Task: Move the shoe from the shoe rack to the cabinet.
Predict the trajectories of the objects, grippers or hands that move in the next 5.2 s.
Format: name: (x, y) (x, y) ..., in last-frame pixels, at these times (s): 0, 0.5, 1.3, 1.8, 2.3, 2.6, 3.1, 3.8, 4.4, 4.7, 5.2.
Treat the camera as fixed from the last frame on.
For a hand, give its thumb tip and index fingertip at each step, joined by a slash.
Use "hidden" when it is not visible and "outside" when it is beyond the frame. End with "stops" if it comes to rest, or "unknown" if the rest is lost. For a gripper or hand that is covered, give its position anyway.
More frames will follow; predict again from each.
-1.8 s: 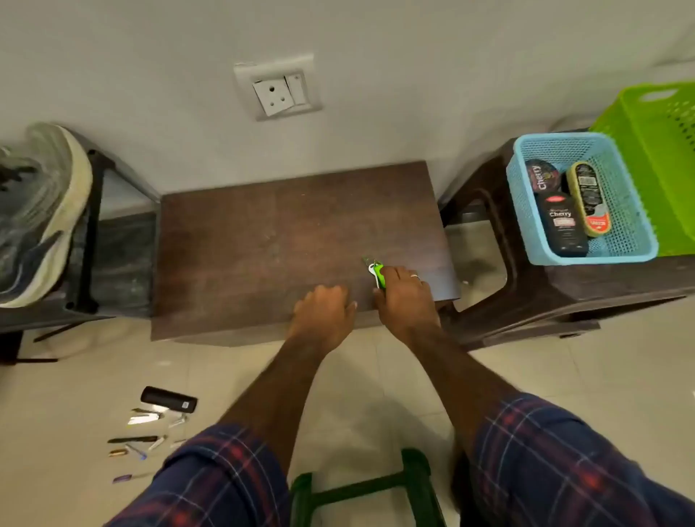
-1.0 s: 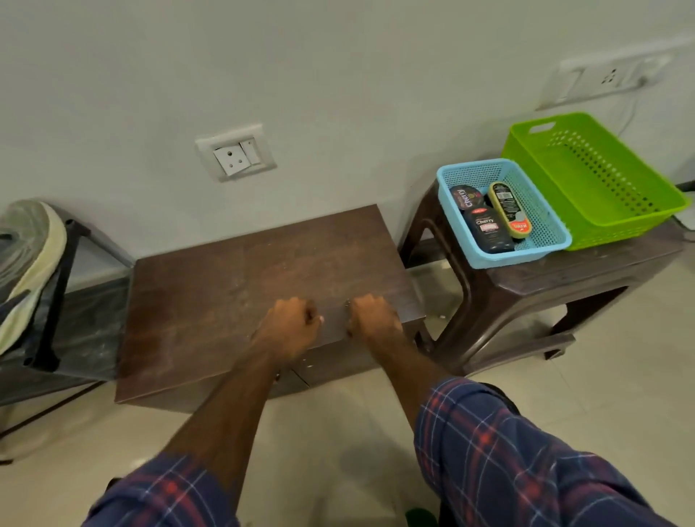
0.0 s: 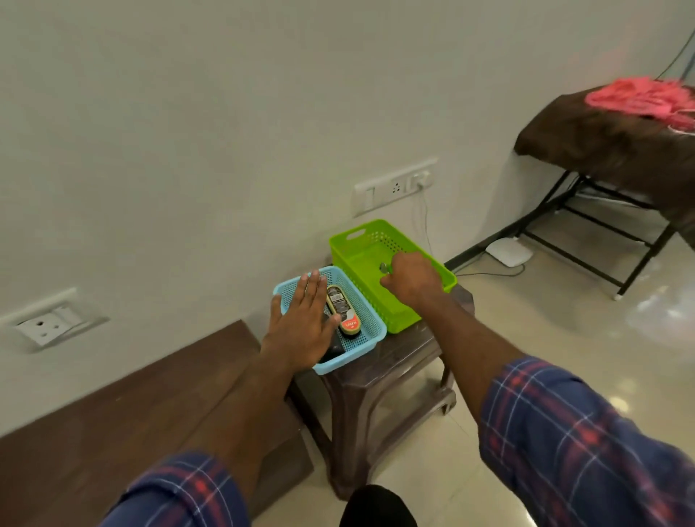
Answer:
keys with green keychain: (386, 268) (385, 285) hidden hidden hidden hidden hidden hidden hidden hidden hidden
grey sneaker, left foot: hidden hidden hidden outside outside outside outside (26, 491) (79, 448) (43, 480) (44, 490)
grey sneaker, right foot: outside outside outside outside outside outside outside (115, 462) (134, 429) (101, 454) (104, 449)
left hand: (336, 310)/(322, 275) (334, 314)/(323, 281) (311, 309)/(296, 272) outside outside outside outside outside/(17, 525) (81, 522)/(78, 501) outside (114, 447)/(114, 428)
right hand: (388, 278)/(399, 273) (388, 288)/(397, 276) (358, 277)/(358, 274) (32, 462)/(32, 423) outside outside outside outside/(93, 521) (116, 504)/(114, 507) outside (145, 468)/(127, 412)

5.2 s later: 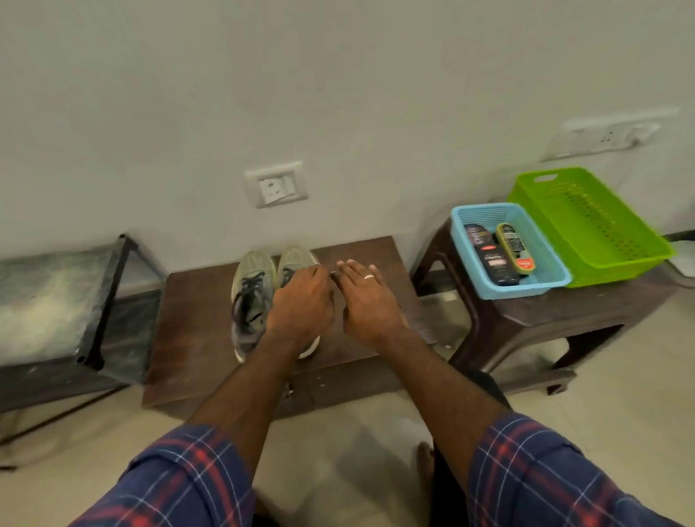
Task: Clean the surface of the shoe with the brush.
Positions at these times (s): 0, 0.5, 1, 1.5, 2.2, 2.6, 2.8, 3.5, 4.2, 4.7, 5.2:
grey sneaker, right foot: (296, 278) (296, 278) (296, 278) (296, 278) (305, 298) (309, 301) (314, 302) (315, 294) (319, 296) (316, 292) (319, 290)
yellow shoe brush: (515, 248) (513, 238) (496, 224) (480, 210) (333, 335) (329, 344) (339, 324) (321, 331) (353, 302) (326, 328) (341, 314)
left hand: (329, 288)/(326, 275) (467, 259)/(462, 240) (483, 257)/(479, 242) (452, 261)/(449, 244) (302, 348)/(309, 333) (311, 350)/(306, 340) (314, 346)/(311, 340) (298, 330)/(303, 320) (307, 332)/(310, 325) (303, 325)/(305, 316) (314, 326)/(317, 319)
right hand: (340, 313)/(334, 268) (521, 250)/(518, 240) (512, 235)/(510, 226) (492, 224)/(507, 205) (324, 331)/(334, 309) (319, 341)/(327, 319) (329, 322)/(338, 303) (314, 345)/(315, 321) (342, 312)/(342, 290) (316, 342)/(320, 317) (325, 308)/(341, 293)

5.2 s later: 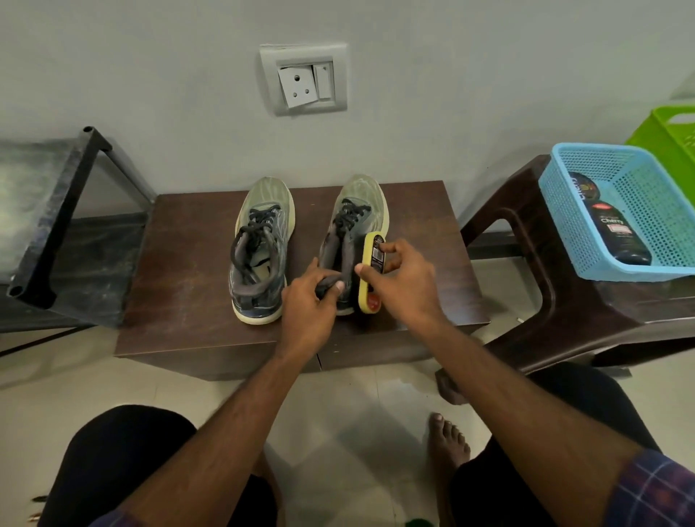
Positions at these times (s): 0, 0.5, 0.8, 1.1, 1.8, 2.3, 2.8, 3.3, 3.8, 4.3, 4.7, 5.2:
grey sneaker, right foot: (352, 237) (353, 237) (350, 238) (351, 239) (354, 237) (361, 245) (358, 252) (359, 241) (363, 244) (358, 248) stops
yellow shoe brush: (371, 272) (362, 273) (357, 265) (363, 257) (360, 273) (376, 274) (389, 268) (377, 272) (372, 282) (391, 265) (404, 259) (389, 258)
left hand: (340, 283)/(345, 276) (335, 283)/(342, 278) (333, 279)/(340, 273) (335, 281)/(342, 272) (328, 278)/(334, 269) (329, 288)/(336, 278) (321, 288)/(330, 281) (354, 281)/(346, 269) (338, 295)/(341, 271) (333, 299)/(338, 275) (323, 301)/(333, 277) (324, 298)/(333, 278)
right hand: (359, 262)/(381, 245) (350, 269)/(371, 246) (348, 261)/(370, 240) (353, 254)/(378, 230) (352, 270)/(376, 239) (360, 269)/(386, 241) (375, 264)/(399, 241) (365, 278)/(385, 246) (361, 291)/(376, 260) (380, 271)/(395, 244) (393, 270)/(407, 242) (378, 271)/(391, 240)

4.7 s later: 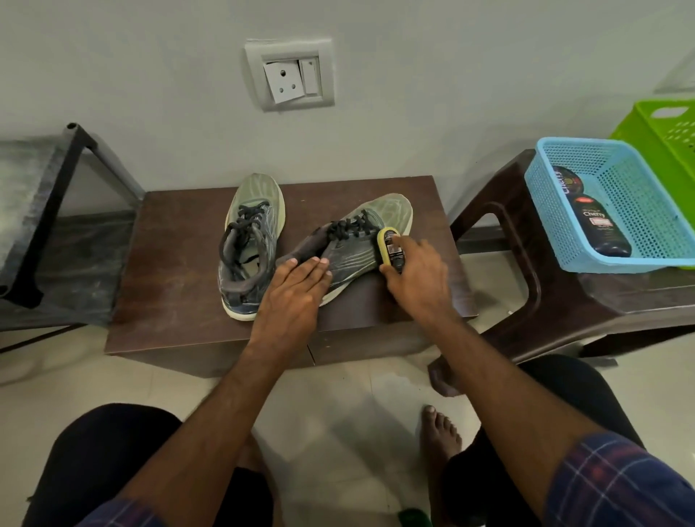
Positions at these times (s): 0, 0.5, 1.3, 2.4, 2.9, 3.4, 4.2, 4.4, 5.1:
yellow shoe brush: (392, 254) (377, 253) (348, 271) (387, 258) (391, 257) (389, 253) (394, 253) (343, 271) (354, 267)
right hand: (381, 265)/(395, 237) (366, 266)/(378, 235) (345, 285)/(349, 250) (380, 271)/(390, 240) (384, 268)/(394, 238) (383, 266)/(393, 236) (385, 263)/(400, 235) (341, 291)/(345, 254) (344, 281)/(357, 251)

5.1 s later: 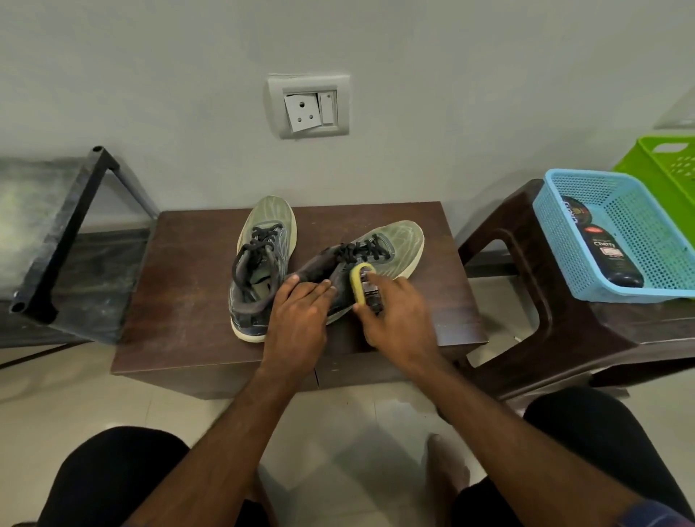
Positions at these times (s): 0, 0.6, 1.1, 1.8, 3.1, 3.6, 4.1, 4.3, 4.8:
yellow shoe brush: (366, 290) (374, 285) (370, 300) (366, 291) (387, 292) (365, 295) (408, 283) (377, 290) (373, 292)
left hand: (318, 320)/(330, 290) (322, 320)/(332, 290) (322, 317)/(333, 287) (324, 317)/(333, 288) (327, 320)/(332, 288) (334, 319)/(338, 292) (333, 323)/(338, 292) stops
right hand: (356, 305)/(369, 274) (364, 293)/(378, 261) (356, 307)/(370, 274) (356, 302)/(369, 268) (376, 306)/(389, 273) (360, 314)/(367, 280) (398, 293)/(408, 264) (371, 308)/(380, 273) (368, 310)/(374, 276)

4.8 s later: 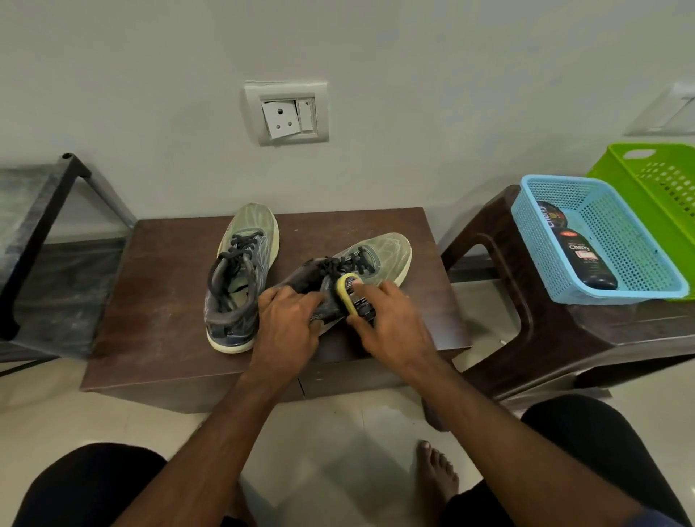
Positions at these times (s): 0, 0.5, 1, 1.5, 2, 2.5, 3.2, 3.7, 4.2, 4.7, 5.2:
grey sneaker, right foot: (337, 280) (338, 282) (337, 284) (333, 308) (345, 305) (345, 310) (348, 295) (344, 303) (339, 303) stops
yellow shoe brush: (355, 299) (392, 284) (395, 288) (422, 289) (421, 289) (438, 283) (446, 283) (435, 282) (419, 279) (412, 293) (423, 283)
left hand: (315, 333)/(320, 301) (315, 335)/(317, 303) (315, 330)/(316, 302) (300, 340)/(312, 317) (355, 333)/(352, 285) (348, 337)/(358, 291) (342, 313)/(332, 310) (339, 318)/(333, 313) (339, 319)/(332, 314) (327, 315)/(342, 275) (348, 324)/(344, 286)
right hand: (350, 318)/(356, 283) (384, 292)/(397, 263) (386, 298)/(400, 268) (410, 290)/(431, 266) (412, 303)/(424, 274) (425, 292)/(442, 263) (433, 293)/(448, 269) (422, 290)/(439, 263) (408, 291)/(425, 263) (400, 300)/(417, 269) (410, 289)/(428, 262)

